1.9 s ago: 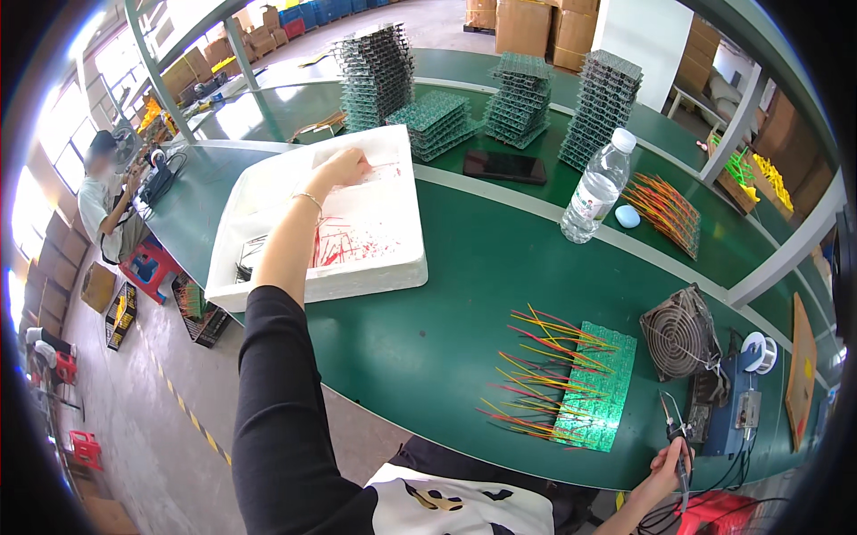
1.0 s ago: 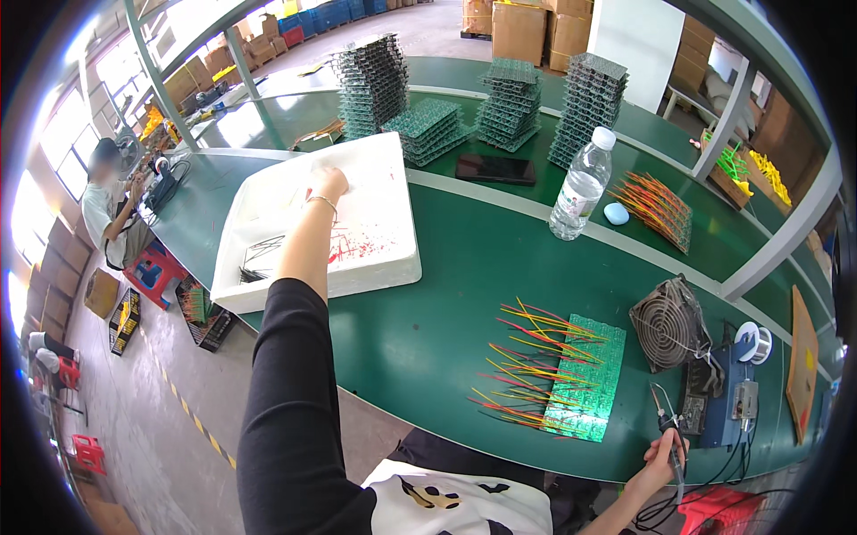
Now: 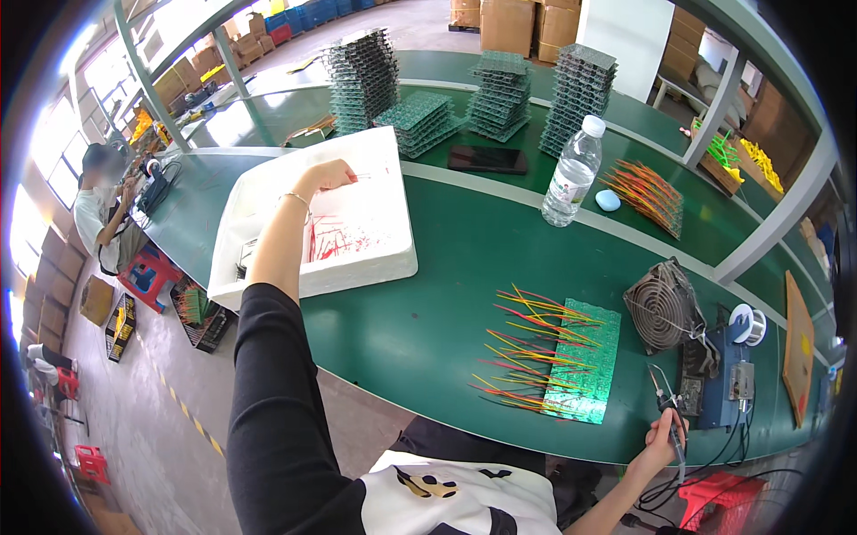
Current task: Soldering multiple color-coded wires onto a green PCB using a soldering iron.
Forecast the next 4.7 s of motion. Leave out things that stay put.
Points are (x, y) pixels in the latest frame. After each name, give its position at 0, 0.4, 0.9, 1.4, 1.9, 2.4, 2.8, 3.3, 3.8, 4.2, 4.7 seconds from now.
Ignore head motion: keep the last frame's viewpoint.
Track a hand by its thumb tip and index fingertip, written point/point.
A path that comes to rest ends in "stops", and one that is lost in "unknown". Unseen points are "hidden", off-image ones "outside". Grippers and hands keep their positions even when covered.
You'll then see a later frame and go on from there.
soldering iron: (669, 419) (669, 418) (671, 418) (674, 414) (676, 409) (679, 402) (681, 397) (680, 410) (664, 395) (668, 387) (667, 382)
white foam compartment tray: (316, 218) (317, 229) (330, 245) (332, 248) (317, 221) stops
small bunch of red wires: (354, 179) (335, 197) (370, 216) (375, 218) (370, 170) (418, 132) (556, 256) (565, 277) (565, 289) (565, 290) (564, 282)
left hand: (352, 188)/(352, 188) (357, 206)/(355, 212) (358, 232)/(358, 227) (365, 236)/(362, 229) (358, 180)/(354, 183) (418, 155)/(417, 147) (547, 284)/(545, 276) (569, 289)/(569, 284) (566, 301)/(567, 293) stops
right hand: (670, 411)/(668, 414) (670, 410)/(667, 416) (672, 412)/(669, 415) (675, 410)/(671, 416) (677, 405)/(672, 408) (678, 393)/(679, 401) (676, 387)/(674, 389) (677, 400)/(676, 408) (662, 388)/(665, 395) (662, 374)/(666, 379) (662, 370)/(665, 376)

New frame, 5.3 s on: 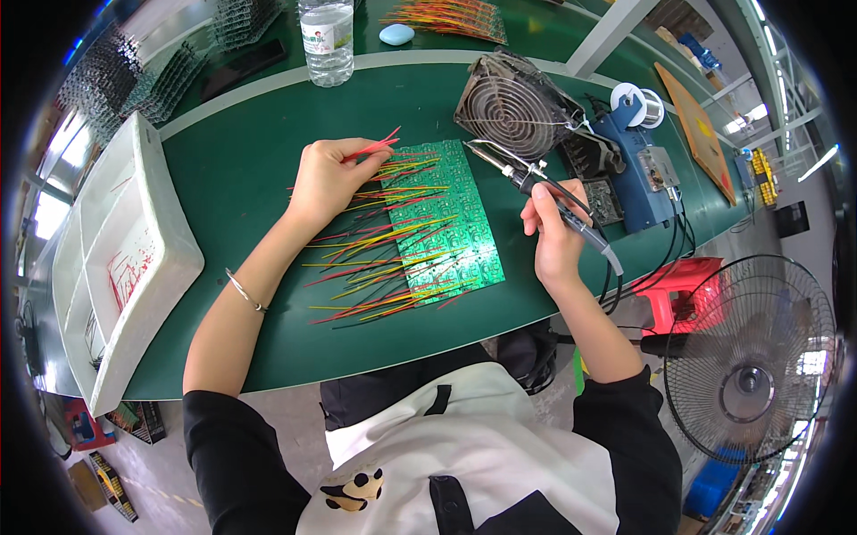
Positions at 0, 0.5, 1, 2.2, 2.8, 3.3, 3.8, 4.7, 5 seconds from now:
soldering iron: (546, 194) (536, 196) (532, 197) (531, 192) (570, 205) (563, 199) (559, 198) (581, 195) (635, 250)
small bunch of red wires: (374, 147) (374, 146) (376, 147) (378, 146) (364, 115) (327, 122) (356, 143) (351, 160) (366, 163)
left hand: (380, 157)/(383, 148) (377, 157)/(379, 152) (376, 158)/(379, 153) (378, 158)/(379, 153) (357, 126)/(359, 131) (331, 139)/(322, 149) (364, 168)/(362, 154) (334, 169)/(342, 158) (372, 175)/(373, 166)
right hand: (538, 187)/(543, 193) (528, 191)/(537, 195) (519, 190)/(527, 194) (521, 188)/(531, 191) (562, 196)/(567, 202) (556, 189)/(561, 197) (551, 192)/(557, 196) (578, 186)/(575, 194) (635, 247)/(633, 251)

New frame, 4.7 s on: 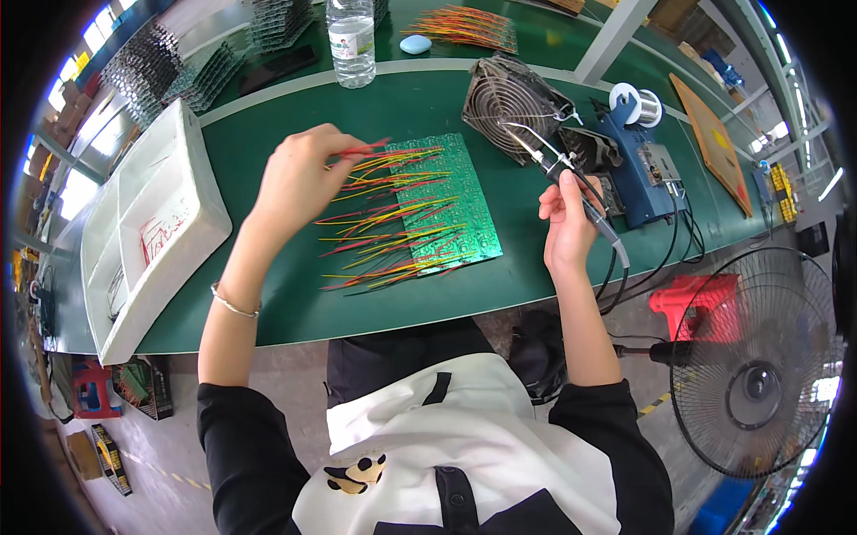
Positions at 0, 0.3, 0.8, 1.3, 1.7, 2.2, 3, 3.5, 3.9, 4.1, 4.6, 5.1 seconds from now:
soldering iron: (572, 183) (630, 238) (649, 263) (626, 243) (555, 188) (547, 172) (534, 180) (538, 185) (536, 188) (538, 187) (537, 192) (529, 201)
small bunch of red wires: (364, 148) (377, 151) (375, 163) (386, 181) (383, 175) (384, 156) (407, 160) (413, 172) stops
left hand: (350, 156)/(357, 147) (382, 162)/(382, 155) (382, 171)/(384, 163) (389, 183)/(382, 179) (391, 175)/(388, 170) (390, 164)/(381, 166) (410, 160)/(407, 154) (412, 175)/(415, 168) (416, 177)/(421, 169) stops
right hand: (568, 175)/(568, 184) (629, 235)/(629, 241) (643, 251)/(644, 260) (620, 236)/(622, 241) (541, 179)/(552, 186) (532, 165)/(542, 168) (532, 174)/(537, 181) (533, 177)/(537, 186) (530, 179)/(536, 188) (532, 179)/(538, 187) (530, 186)/(536, 194) (525, 193)/(532, 203)

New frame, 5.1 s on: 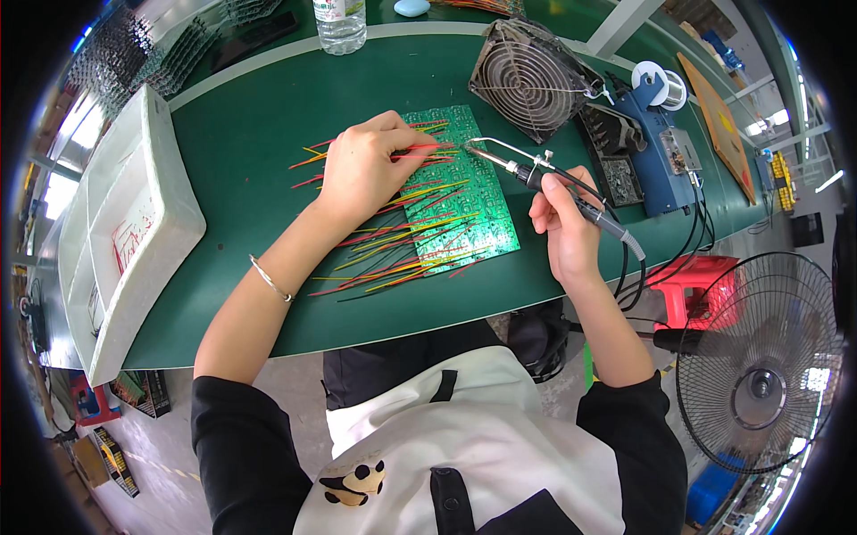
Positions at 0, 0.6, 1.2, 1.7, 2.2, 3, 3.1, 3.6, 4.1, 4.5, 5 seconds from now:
soldering iron: (552, 186) (552, 186) (582, 177) (574, 192) (583, 205) (568, 214) (568, 215) (558, 225) (556, 225) (565, 223) (590, 213)
small bunch of red wires: (422, 147) (419, 146) (416, 136) (405, 157) (420, 165) (428, 178) stops
left hand: (422, 151)/(430, 142) (420, 152)/(429, 141) (423, 146)/(419, 127) (419, 159)/(407, 158) (419, 178)/(420, 169) (422, 187)/(422, 178) stops
right hand: (548, 178)/(554, 188) (552, 178)/(556, 187) (579, 171)/(580, 182) (562, 185)/(571, 187) (575, 198)/(580, 200) (561, 212)/(571, 214) (561, 213)/(570, 214) (550, 217)/(558, 222) (550, 220)/(556, 223) (557, 219)/(565, 221) (588, 210)/(590, 212)

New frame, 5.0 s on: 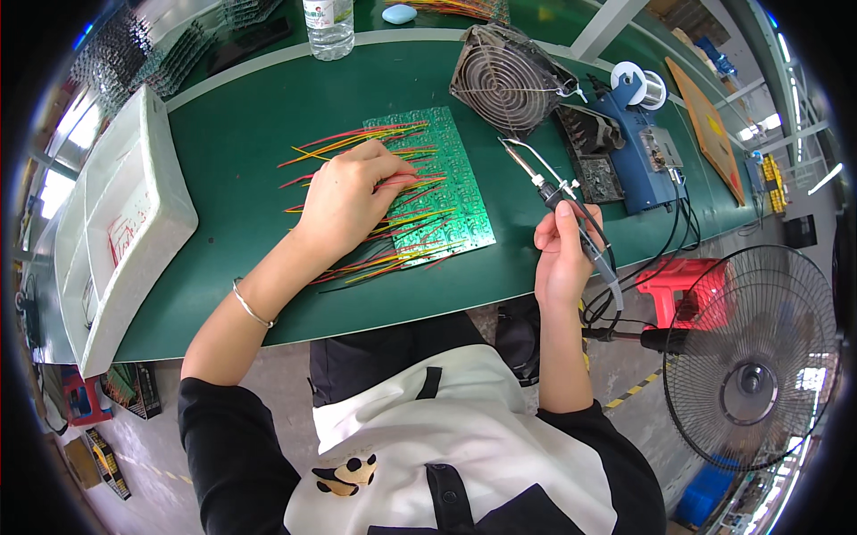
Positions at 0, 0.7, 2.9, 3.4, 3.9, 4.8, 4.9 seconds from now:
soldering iron: (566, 209) (563, 210) hidden (554, 212) (553, 213) (531, 219) (530, 219)
green PCB panel with wires: (431, 185) (434, 183) (422, 154) stops
left hand: (406, 181)/(406, 174) (453, 266)/(426, 236) (398, 176)/(400, 171) stops

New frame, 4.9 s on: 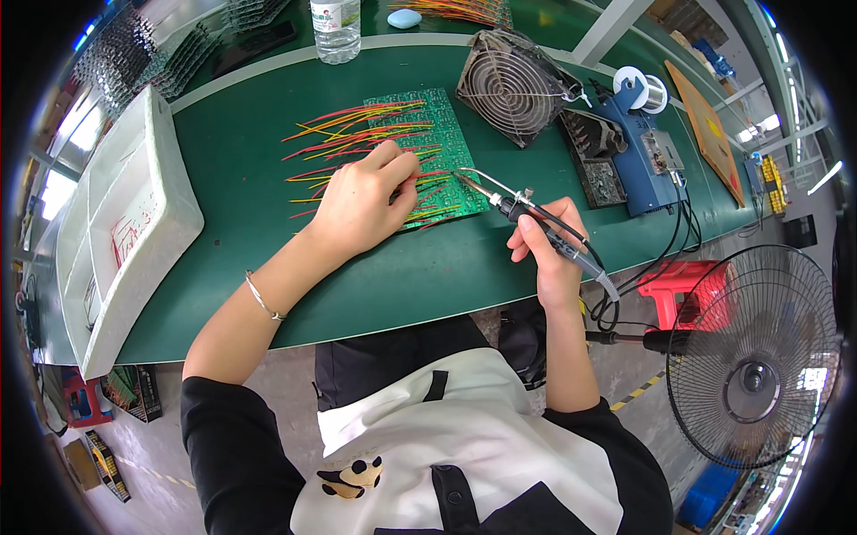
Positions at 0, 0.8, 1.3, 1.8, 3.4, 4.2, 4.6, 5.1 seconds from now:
soldering iron: (536, 222) (564, 213) (564, 211) (559, 214) (552, 218) (548, 240) (538, 239) (535, 241)
left hand: (405, 183)/(407, 179) (401, 177)/(406, 172) (431, 218)/(420, 209) (417, 191)/(423, 182) stops
right hand: (524, 217)/(534, 220) (561, 205)/(564, 209) (556, 203)/(559, 204) (551, 207)/(557, 209) (545, 214)/(554, 214) (535, 233)/(547, 235) (526, 234)/(539, 236) (524, 234)/(535, 237)

